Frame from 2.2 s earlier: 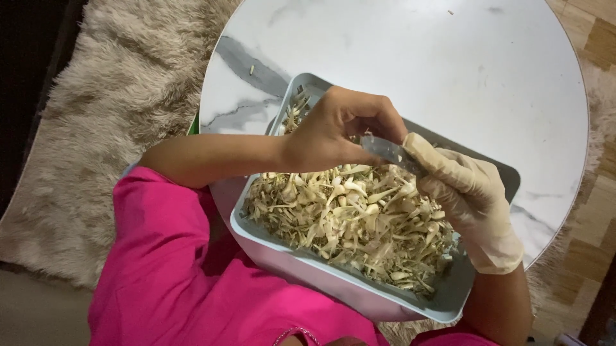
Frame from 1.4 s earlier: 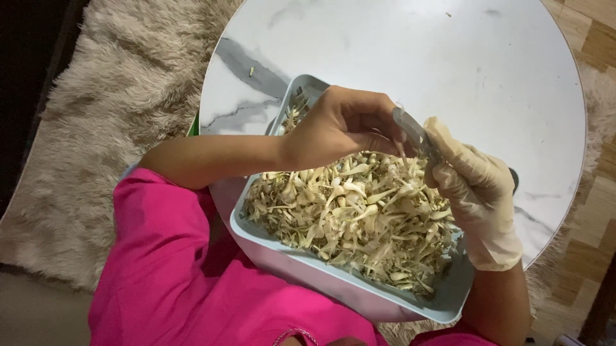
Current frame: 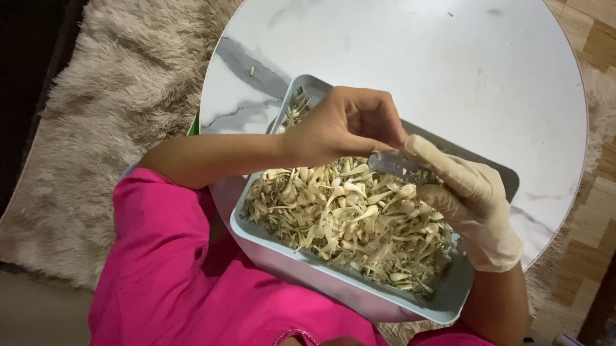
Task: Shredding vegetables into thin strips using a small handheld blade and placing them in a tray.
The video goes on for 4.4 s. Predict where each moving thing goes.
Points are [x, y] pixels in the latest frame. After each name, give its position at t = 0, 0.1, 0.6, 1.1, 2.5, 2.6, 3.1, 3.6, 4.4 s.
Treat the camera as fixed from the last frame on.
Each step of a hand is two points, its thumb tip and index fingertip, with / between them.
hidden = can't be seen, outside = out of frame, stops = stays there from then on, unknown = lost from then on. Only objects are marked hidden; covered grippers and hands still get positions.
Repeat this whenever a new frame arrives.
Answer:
small knife with yellow handle: [414, 172] [414, 174] [402, 182] [392, 187] [423, 170] [421, 168] [432, 154] [419, 155] [421, 159]
left hand: [393, 154]/[397, 141] [392, 154]/[395, 143] [396, 175]/[389, 171] [391, 183]/[382, 179] [396, 154]/[409, 153] [389, 144]/[399, 144] [132, 157]/[132, 143] [169, 209]/[164, 217] [346, 136]/[352, 131]
right hand: [416, 201]/[419, 150] [418, 204]/[415, 152] [411, 208]/[405, 168] [406, 210]/[400, 175] [424, 202]/[427, 137] [427, 194]/[437, 130] [432, 179]/[436, 116] [413, 194]/[417, 122] [421, 191]/[421, 148]

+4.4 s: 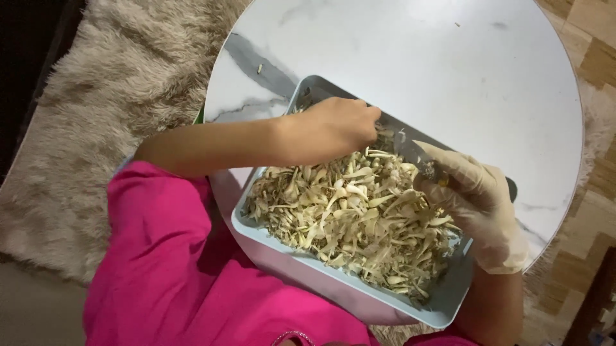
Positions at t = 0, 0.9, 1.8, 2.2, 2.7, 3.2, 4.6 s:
small knife with yellow handle: [425, 163] [421, 166] [439, 148] [431, 157] [415, 174] [418, 175] [409, 184]
slender pale garlic clove: hidden hidden [388, 160] [399, 159] [405, 142] [406, 153] [411, 164]
left hand: [350, 137]/[356, 133] [354, 151]/[348, 149] [380, 162]/[381, 152] [384, 166]/[390, 152] [400, 148]/[422, 140] [396, 160]/[415, 157] [398, 175]/[415, 172]
right hand: [424, 195]/[426, 152] [421, 196]/[419, 154] [436, 186]/[432, 144] [429, 188]/[431, 134] [420, 204]/[424, 149] [419, 201]/[419, 148] [414, 212]/[412, 170]

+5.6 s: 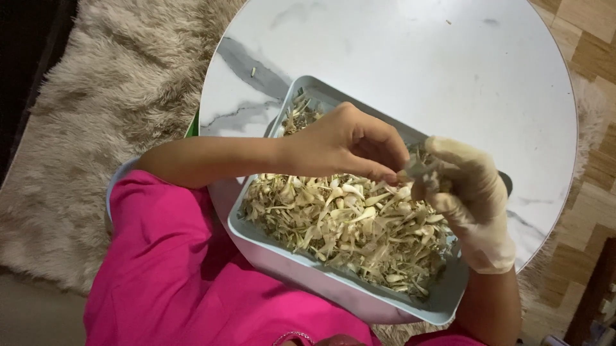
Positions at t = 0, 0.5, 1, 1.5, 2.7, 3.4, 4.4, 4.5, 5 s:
small knife with yellow handle: [429, 177] [408, 185] [407, 184] [409, 187] [409, 177] [407, 175] [408, 174] [408, 173] [424, 165]
slender pale garlic clove: [403, 174] hidden hidden hidden [406, 156] [401, 157] [394, 150] [395, 151] [405, 139]
left hand: [391, 183]/[407, 171] [395, 171]/[402, 165] [393, 170]/[396, 165] [394, 175]/[395, 171] [392, 158]/[408, 147] [396, 166]/[408, 150] [397, 159]/[403, 145] [398, 159]/[405, 144] [393, 156]/[404, 133]
right hand: [432, 204]/[433, 144] [410, 207]/[413, 160] [411, 209]/[413, 159] [407, 210]/[411, 168] [410, 204]/[417, 150] [413, 205]/[417, 151] [413, 202]/[411, 158] [414, 202]/[410, 156] [420, 192]/[430, 138]

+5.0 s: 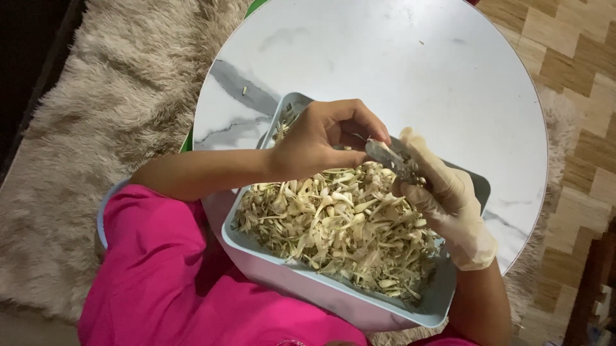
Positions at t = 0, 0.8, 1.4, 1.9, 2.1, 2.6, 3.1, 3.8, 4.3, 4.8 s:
small knife with yellow handle: [403, 168] [392, 179] [383, 189] [374, 199] [373, 203] [383, 191] [374, 203] [365, 210] [376, 193] [372, 198]
slender pale garlic clove: [383, 144] [382, 158] [381, 167] [388, 172] [389, 172] [389, 172] stops
left hand: [373, 160]/[382, 139] [370, 168]/[386, 168] [368, 175]/[382, 178] [371, 185]/[376, 187] [366, 191]/[373, 191] [370, 176]/[382, 182] [372, 189]/[373, 194] [364, 192]/[371, 197] [372, 179]/[375, 181] [370, 180]/[367, 190]
right hand: [402, 194]/[407, 143] [393, 201]/[391, 155] [391, 208]/[383, 171] [375, 213]/[367, 177] [376, 213]/[367, 186] [382, 211]/[371, 176] [379, 214]/[374, 194] [373, 219]/[375, 207] [381, 208]/[377, 192] [381, 214]/[379, 199]

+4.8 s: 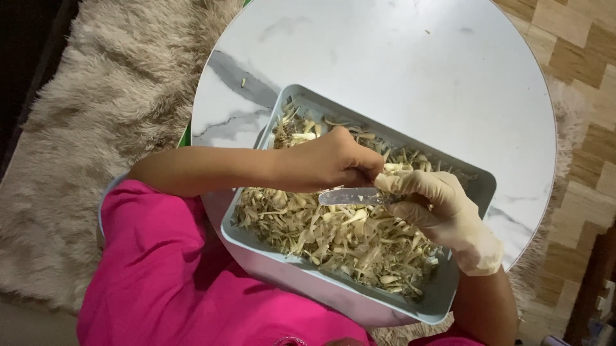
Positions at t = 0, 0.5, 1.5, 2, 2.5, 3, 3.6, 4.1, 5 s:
small knife with yellow handle: [375, 196] [382, 200] [382, 197] [378, 202] [377, 197] [374, 199] [393, 199] [384, 193] [402, 185]
slender pale garlic clove: [388, 170] [386, 180] [387, 171] [389, 173] [390, 171] [393, 172] [386, 159] stops
left hand: [373, 178]/[370, 187] [373, 183]/[376, 194] [380, 170]/[385, 170] [383, 179]/[384, 175] [383, 179]/[382, 180] [383, 172]/[391, 173] [378, 152]/[388, 153] [377, 159]/[390, 153] [373, 156]/[382, 153]
right hand: [384, 212]/[383, 196] [389, 213]/[392, 200] [392, 213]/[387, 190] [390, 219]/[392, 199] [387, 217]/[387, 206] [386, 204]/[390, 194] [412, 218]/[399, 211] [391, 210]/[391, 166] [421, 217]/[418, 180]

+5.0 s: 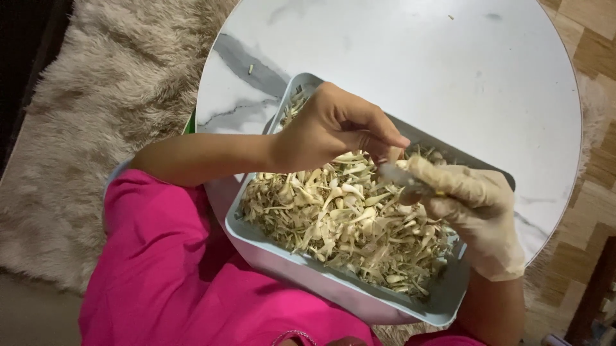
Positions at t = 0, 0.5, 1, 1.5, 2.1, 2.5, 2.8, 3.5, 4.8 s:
small knife with yellow handle: [416, 183] [392, 185] [395, 180] [425, 175] [406, 189] [404, 164] [431, 160] [404, 172] [406, 169]
left hand: [387, 151]/[397, 148] [389, 165]/[395, 157] [385, 163]/[398, 153] [390, 160]/[399, 159] [386, 166]/[405, 148] [388, 168]/[406, 153] [390, 163]/[403, 144] [392, 166]/[386, 153] [383, 175]/[407, 147]
right hand: [434, 217]/[434, 178] [403, 213]/[405, 178] [410, 213]/[404, 180] [437, 212]/[431, 166] [416, 216]/[417, 169] [409, 187]/[416, 168] [432, 189]/[439, 158] [402, 202]/[407, 160] [415, 207]/[427, 168]

